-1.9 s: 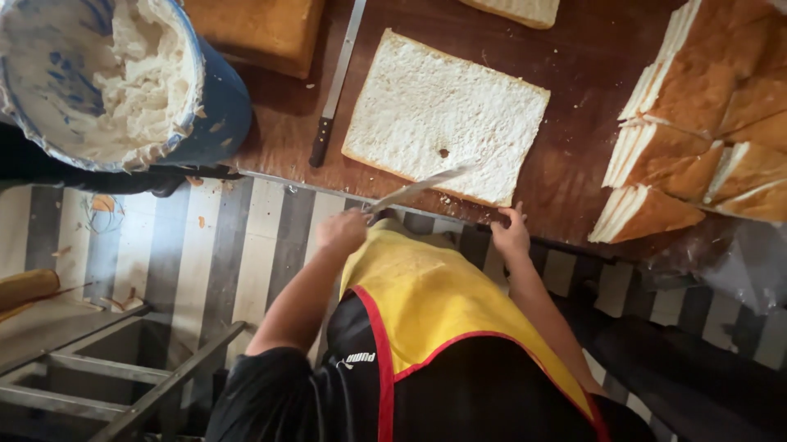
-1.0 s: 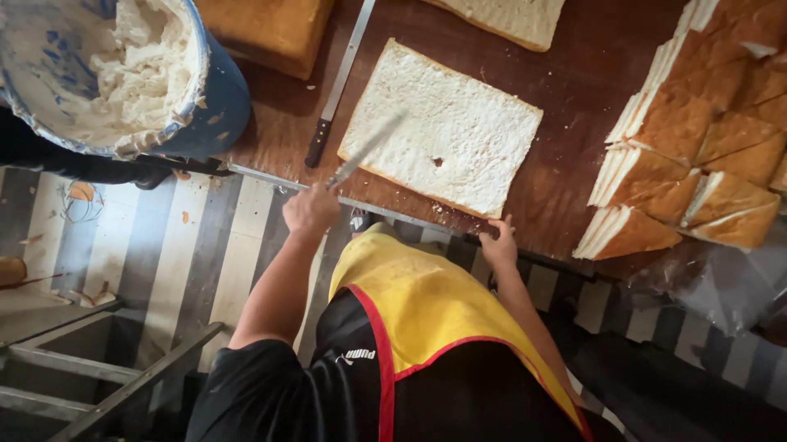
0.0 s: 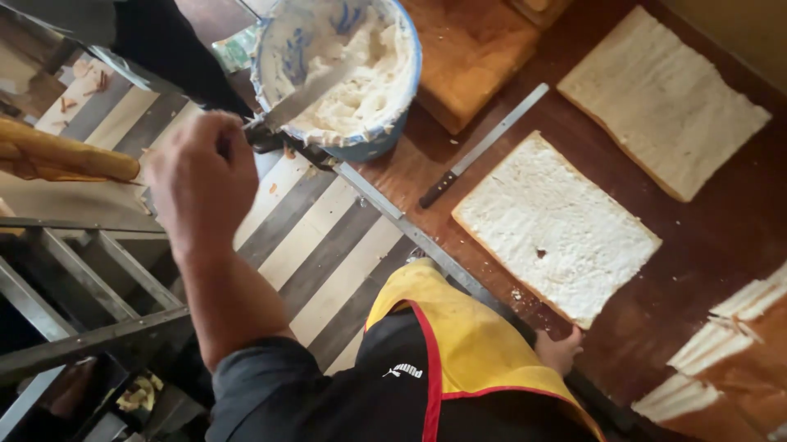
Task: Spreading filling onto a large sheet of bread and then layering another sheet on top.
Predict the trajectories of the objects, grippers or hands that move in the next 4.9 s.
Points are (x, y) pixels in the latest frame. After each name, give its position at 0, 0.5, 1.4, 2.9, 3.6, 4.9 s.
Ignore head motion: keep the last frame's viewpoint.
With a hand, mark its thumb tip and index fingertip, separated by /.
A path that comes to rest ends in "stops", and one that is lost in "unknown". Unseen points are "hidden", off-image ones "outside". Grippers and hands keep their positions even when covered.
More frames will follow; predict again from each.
black-handled icing spatula: (293, 106) hidden hidden (298, 61) stops
top bread sheet with golden crust: (664, 103) (664, 103) (616, 122) (576, 188) (557, 198) (555, 226)
left hand: (243, 129)/(239, 130) (271, 72)/(241, 45) (527, 126)/(517, 119) (507, 183)/(504, 167) (474, 191)/(475, 178) (515, 161)/(502, 147)
right hand: (542, 330)/(580, 326) (596, 336)/(602, 333) (620, 227)/(639, 223) (615, 286)/(632, 278) (592, 299)/(601, 281) (612, 257)/(620, 265)

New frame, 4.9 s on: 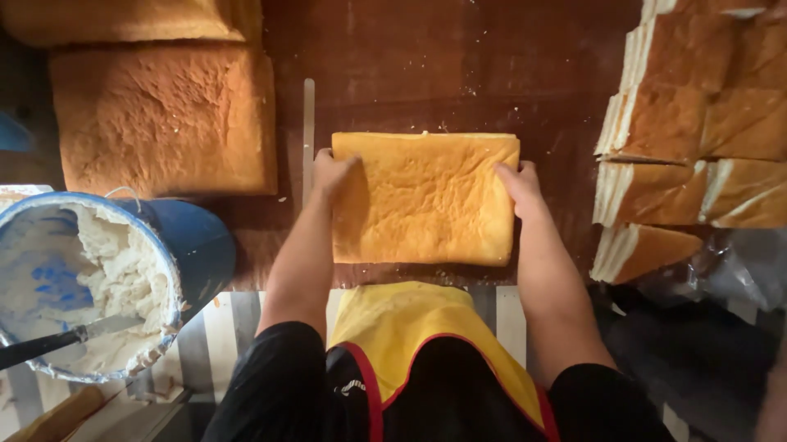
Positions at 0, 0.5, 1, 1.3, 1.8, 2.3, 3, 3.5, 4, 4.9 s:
long black-handled bread knife: (309, 153) (309, 153) (309, 153) (309, 153) (309, 153) (309, 153) (309, 153) (309, 153) (309, 153) (314, 169)
bottom bread sheet with small hole: hidden (447, 109) (430, 162) (421, 157) (416, 157) (423, 164) (428, 198) (416, 198) (418, 196) (393, 51)
top bread sheet with golden crust: (424, 198) (441, 169) hidden hidden hidden hidden hidden hidden hidden hidden
left hand: (356, 157)/(337, 150) (337, 168)/(324, 138) (349, 232)/(357, 212) (403, 225)/(412, 214) (418, 229)/(423, 211) (396, 229)/(406, 218) (362, 155)/(345, 142) (349, 219)/(338, 203) (351, 256)/(338, 250) (311, 225)/(302, 216)
right hand: (497, 165)/(512, 160) (535, 178)/(548, 145) (514, 228)/(517, 218) (490, 211)/(503, 208) (483, 219)/(492, 211) (467, 234)/(465, 224) (515, 190)/(528, 179) (506, 222)/(513, 219) (491, 263)/(495, 264) (449, 173)/(451, 173)

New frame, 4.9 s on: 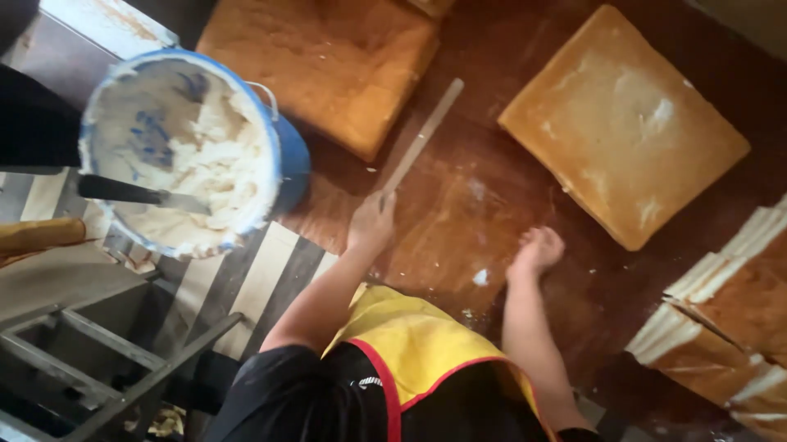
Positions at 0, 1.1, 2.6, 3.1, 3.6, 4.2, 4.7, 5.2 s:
black-handled icing spatula: (145, 196) (145, 196) (145, 196) (145, 196) (145, 196) (145, 196) (112, 133) (81, 73)
long black-handled bread knife: (412, 152) hidden (393, 142) stops
top bread sheet with brown crust: (320, 61) (388, 88) (626, 93) stops
left hand: (391, 206)/(386, 192) (367, 201)/(368, 185) (437, 221)/(445, 181) unknown
right hand: (535, 227)/(537, 227) (436, 162)/(445, 144) (513, 255)/(545, 246) (475, 311)/(492, 285) (443, 277)/(460, 248) (523, 246)/(540, 231) (546, 235)/(571, 229) (539, 237)/(564, 231)

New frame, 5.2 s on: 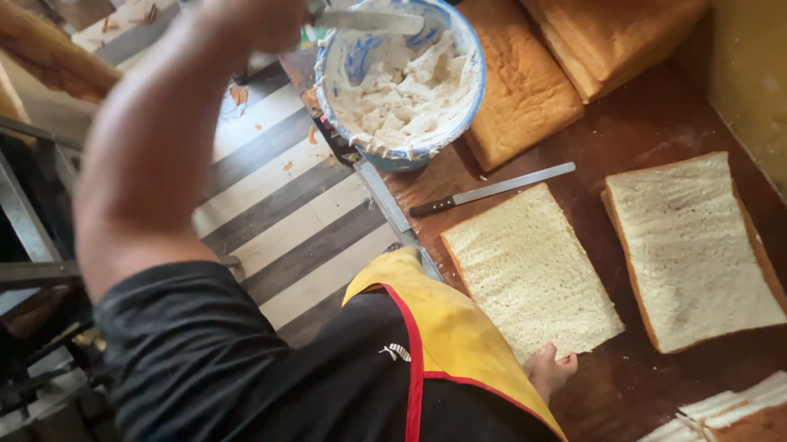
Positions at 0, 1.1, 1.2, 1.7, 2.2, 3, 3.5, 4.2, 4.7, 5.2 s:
black-handled icing spatula: (350, 20) (430, 125) (434, 127) (452, 176) (490, 264) (427, 246) (373, 133) (420, 166) (499, 259) (486, 249)
left hand: (283, 18)/(280, 20) (455, 147)/(457, 161) (454, 155)/(457, 170) (424, 232)/(427, 235) (424, 261)/(443, 256) (370, 245)/(357, 250) (332, 178)/(315, 173) (379, 224)/(383, 230) (434, 268)/(453, 259) (408, 262)/(418, 254)
right hand: (551, 343)/(571, 350) (545, 349)/(571, 356) (544, 348)/(568, 353) (541, 346)/(570, 352) (528, 335)/(567, 334) (533, 345)/(568, 339) (537, 345)/(573, 340) (533, 340)/(570, 333) (532, 347)/(566, 339) (523, 370)/(557, 378)

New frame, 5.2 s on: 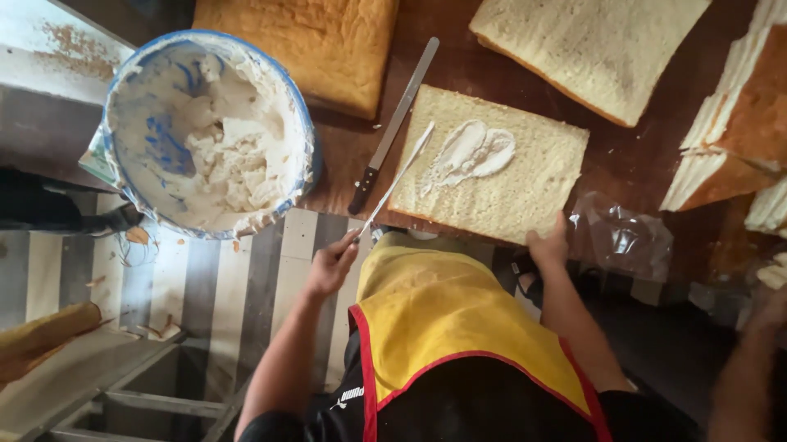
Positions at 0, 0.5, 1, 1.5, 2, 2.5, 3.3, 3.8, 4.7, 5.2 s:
black-handled icing spatula: (393, 184) (430, 161) (489, 189) (475, 139) (447, 206) (499, 224) (376, 92) (383, 142) (372, 86) (321, 174)
left hand: (355, 247)/(357, 232) (412, 204)/(410, 189) (449, 226)/(452, 212) (457, 177)/(455, 167) (405, 235)/(412, 225) (454, 235)/(461, 226) (350, 136)/(351, 123) (350, 190)/(351, 175) (355, 156)/(354, 147) (314, 235)/(307, 216)
right hand: (529, 230)/(561, 210) (521, 225)/(542, 204) (502, 230)/(519, 209) (501, 223)/(503, 220) (546, 222)/(526, 222) (560, 256)/(545, 250) (518, 223)/(538, 197) (512, 224)/(531, 198) (510, 217)/(535, 191) (512, 214)/(532, 192)

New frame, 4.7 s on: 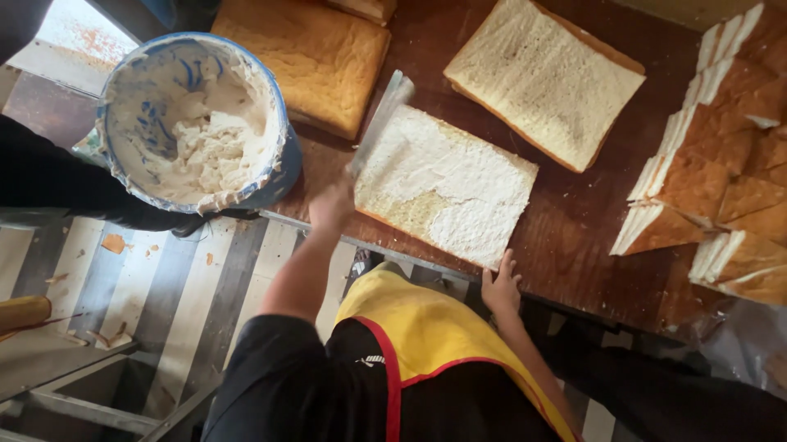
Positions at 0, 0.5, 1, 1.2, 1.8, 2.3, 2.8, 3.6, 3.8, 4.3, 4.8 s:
black-handled icing spatula: (375, 133) (315, 202) (305, 204) (327, 184) (402, 248) (374, 251) (409, 227) (365, 221) (406, 221) (414, 208) (411, 183)
left hand: (349, 191)/(350, 183) (297, 259)/(294, 239) (294, 258)/(291, 237) (312, 240)/(307, 222) (366, 265)/(371, 258) (343, 271)/(345, 262) (378, 248)/(381, 236) (350, 249)/(350, 238) (381, 253)/(383, 245) (396, 239)/(394, 235) (397, 219)/(399, 214)
right hand: (483, 269)/(508, 248) (485, 266)/(506, 248) (489, 265)/(507, 247) (489, 268)/(506, 249) (489, 266)/(505, 250) (490, 265)/(504, 249) (488, 267)/(504, 250) (488, 268)/(503, 249) (487, 269)/(503, 249) (483, 277)/(504, 252) (484, 280)/(515, 263)

